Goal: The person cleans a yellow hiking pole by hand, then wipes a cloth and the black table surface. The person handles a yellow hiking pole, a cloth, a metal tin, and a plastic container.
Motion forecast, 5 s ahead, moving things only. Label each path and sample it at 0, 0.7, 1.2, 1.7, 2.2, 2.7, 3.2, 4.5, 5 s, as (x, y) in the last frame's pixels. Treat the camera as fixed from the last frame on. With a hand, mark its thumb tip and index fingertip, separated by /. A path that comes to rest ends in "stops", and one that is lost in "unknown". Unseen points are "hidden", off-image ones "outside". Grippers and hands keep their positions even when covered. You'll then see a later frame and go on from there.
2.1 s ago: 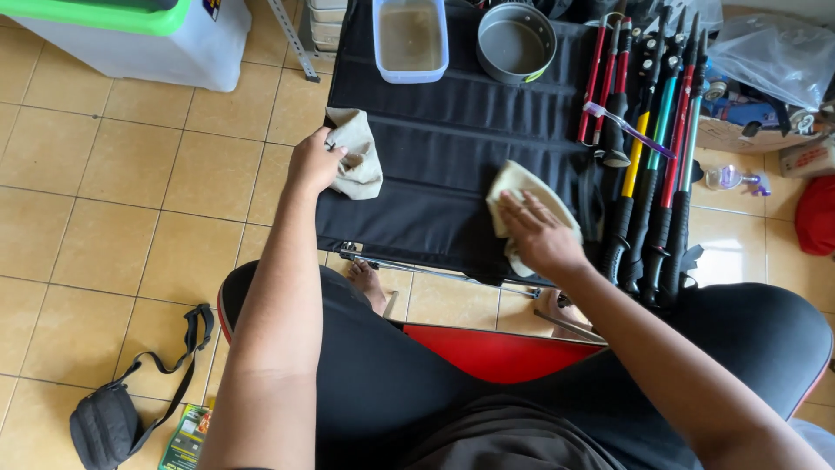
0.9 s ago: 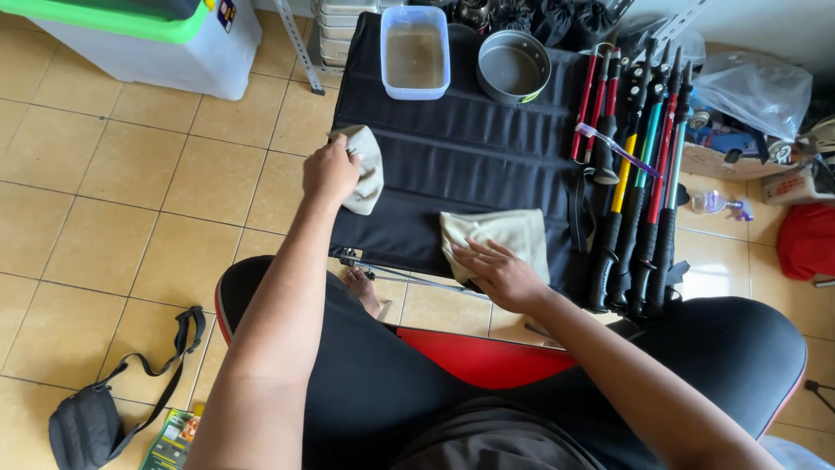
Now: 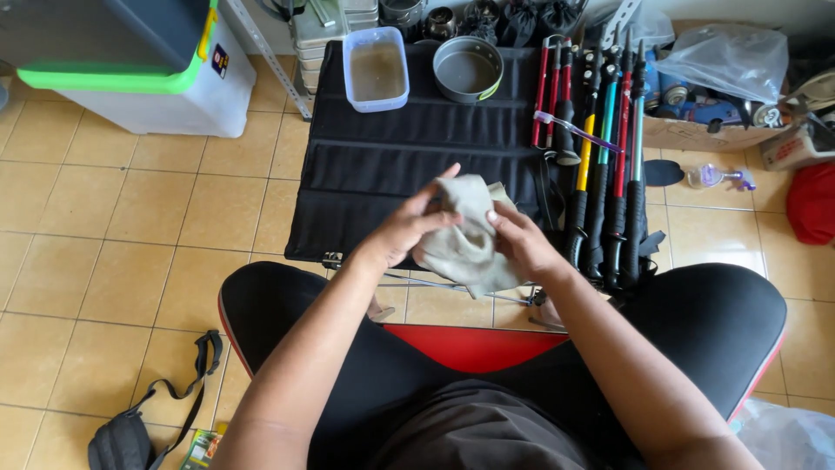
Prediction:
grey-beige cloth: (461, 232) (509, 247) (492, 220) (520, 242) (499, 249) (512, 255) (516, 226) (543, 217) (495, 226)
pale yellow cloth: (502, 242) (495, 271) stops
left hand: (467, 215)/(457, 168) (506, 254)/(504, 238) (479, 162)/(469, 181) (455, 206)/(445, 200) (463, 224)/(464, 210) (467, 213)/(473, 207) (469, 187)/(478, 177) (446, 174)/(482, 150) (491, 194)/(495, 189)
right hand: (482, 213)/(483, 199) (512, 209)/(497, 206) (531, 214)/(524, 182) (577, 214)/(570, 205) (539, 228)/(551, 209) (537, 219)/(544, 210) (567, 208)/(565, 214) (594, 186)/(593, 149) (510, 194)/(502, 182)

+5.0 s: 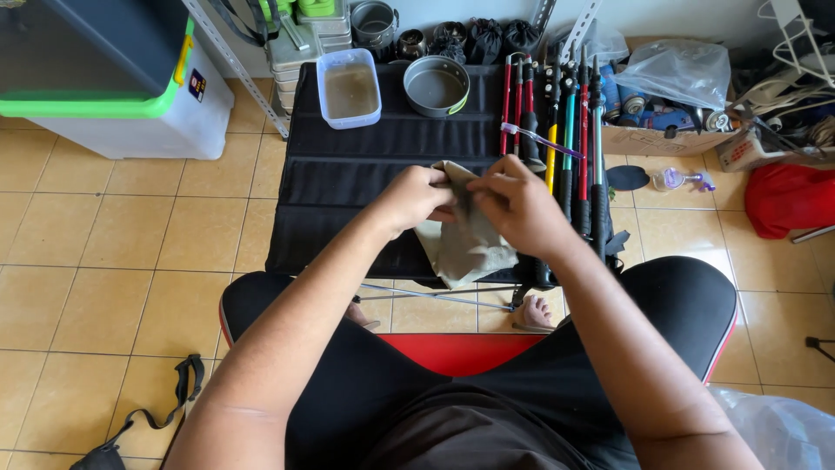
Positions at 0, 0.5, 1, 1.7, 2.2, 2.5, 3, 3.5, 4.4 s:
grey-beige cloth: (467, 228) (483, 215) (479, 237) (461, 239) (436, 196) (423, 174) (415, 247) (406, 241) (409, 144)
left hand: (461, 198)/(466, 194) (438, 191)/(441, 177) (436, 206)/(432, 189) (447, 222)/(433, 225) (423, 165)/(420, 163) (403, 166)/(400, 165) (394, 245)/(383, 223) (395, 230)/(391, 221) (373, 225)/(368, 209)
right hand: (478, 197)/(470, 186) (500, 188)/(490, 181) (477, 186)/(475, 159) (467, 227)/(483, 206) (469, 182)/(470, 172) (450, 188)/(456, 156) (420, 282)/(412, 237) (418, 254)/(408, 234) (417, 149)/(398, 145)

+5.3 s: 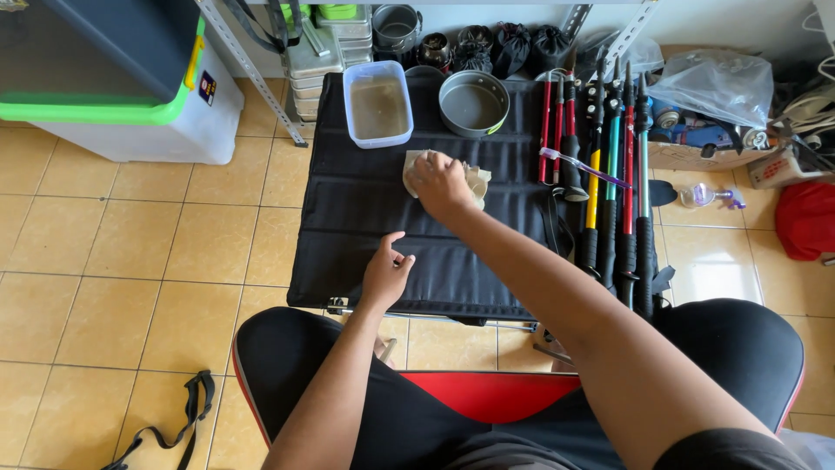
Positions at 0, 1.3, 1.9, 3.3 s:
grey-beige cloth: (444, 180) (447, 219) (499, 266) (406, 258)
left hand: (410, 259)/(401, 236) (413, 262)/(407, 239) (440, 261)/(429, 243) (524, 277)/(517, 244)
right hand: (419, 181)/(415, 174) (440, 234)/(430, 228) (500, 248)/(497, 221) (531, 255)/(499, 253)

